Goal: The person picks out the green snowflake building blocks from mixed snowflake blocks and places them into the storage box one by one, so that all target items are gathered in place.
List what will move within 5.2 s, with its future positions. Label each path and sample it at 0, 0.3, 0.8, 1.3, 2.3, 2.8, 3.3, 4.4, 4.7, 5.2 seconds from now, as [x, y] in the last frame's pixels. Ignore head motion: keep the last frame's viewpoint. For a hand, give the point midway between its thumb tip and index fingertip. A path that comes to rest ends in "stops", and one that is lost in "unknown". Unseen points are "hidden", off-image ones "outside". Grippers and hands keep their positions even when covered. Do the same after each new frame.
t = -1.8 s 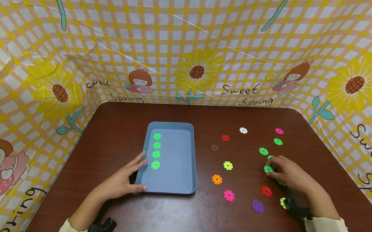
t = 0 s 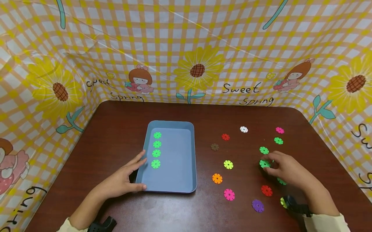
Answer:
green snowflake block: [264, 164] [257, 158] [244, 151] [229, 147] [197, 142] [185, 142] [173, 146] [159, 156] [158, 159] [156, 167]
right hand: [269, 164] [263, 159] [250, 153] [235, 148] [206, 143] [194, 143] [181, 146] [167, 157] [167, 160] [165, 167]

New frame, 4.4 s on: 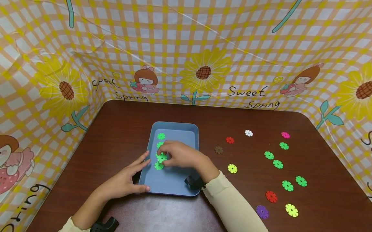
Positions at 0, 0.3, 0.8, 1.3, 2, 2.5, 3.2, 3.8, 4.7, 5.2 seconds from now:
green snowflake block: [162, 158] [161, 161] [159, 169] [159, 172] [158, 176] stops
right hand: [171, 159] [170, 162] [168, 169] [168, 173] [168, 176] [168, 177] [167, 177] [171, 167] [216, 145] [256, 141]

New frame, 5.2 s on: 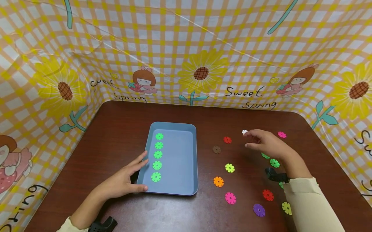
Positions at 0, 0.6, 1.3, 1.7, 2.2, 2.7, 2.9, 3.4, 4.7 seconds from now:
right hand: [253, 141] [283, 143] [287, 143] [286, 145] stops

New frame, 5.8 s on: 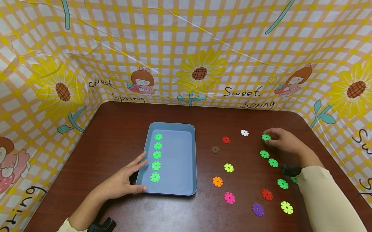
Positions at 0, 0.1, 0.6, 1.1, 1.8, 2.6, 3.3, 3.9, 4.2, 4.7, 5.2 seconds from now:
green snowflake block: [266, 137] [264, 136] [248, 129] [231, 124] [208, 122] [188, 122] [174, 126] [167, 132] [168, 134] stops
right hand: [271, 137] [269, 136] [254, 130] [239, 125] [216, 123] [196, 123] [182, 127] [176, 132] [177, 135] stops

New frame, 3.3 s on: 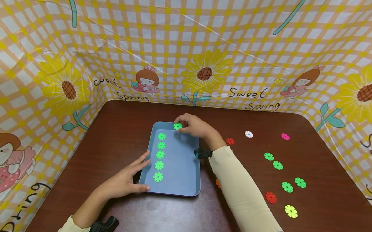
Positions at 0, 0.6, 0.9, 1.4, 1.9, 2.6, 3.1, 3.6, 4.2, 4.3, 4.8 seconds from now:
green snowflake block: [178, 126] [171, 132] [171, 134] [171, 136] stops
right hand: [186, 127] [180, 132] [180, 135] [179, 137] [180, 137] [181, 134] [191, 130] [214, 133] [239, 139] [247, 142] [272, 150]

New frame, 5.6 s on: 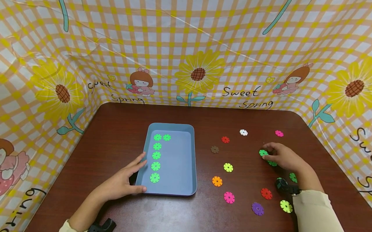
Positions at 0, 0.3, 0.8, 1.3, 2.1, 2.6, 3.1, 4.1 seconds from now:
green snowflake block: [263, 153] [264, 153] [264, 153] [263, 153] [261, 151] [253, 145] [241, 140] [209, 134]
right hand: [270, 152] [269, 153] [269, 153] [268, 153] [266, 151] [259, 145] [248, 141] [217, 135]

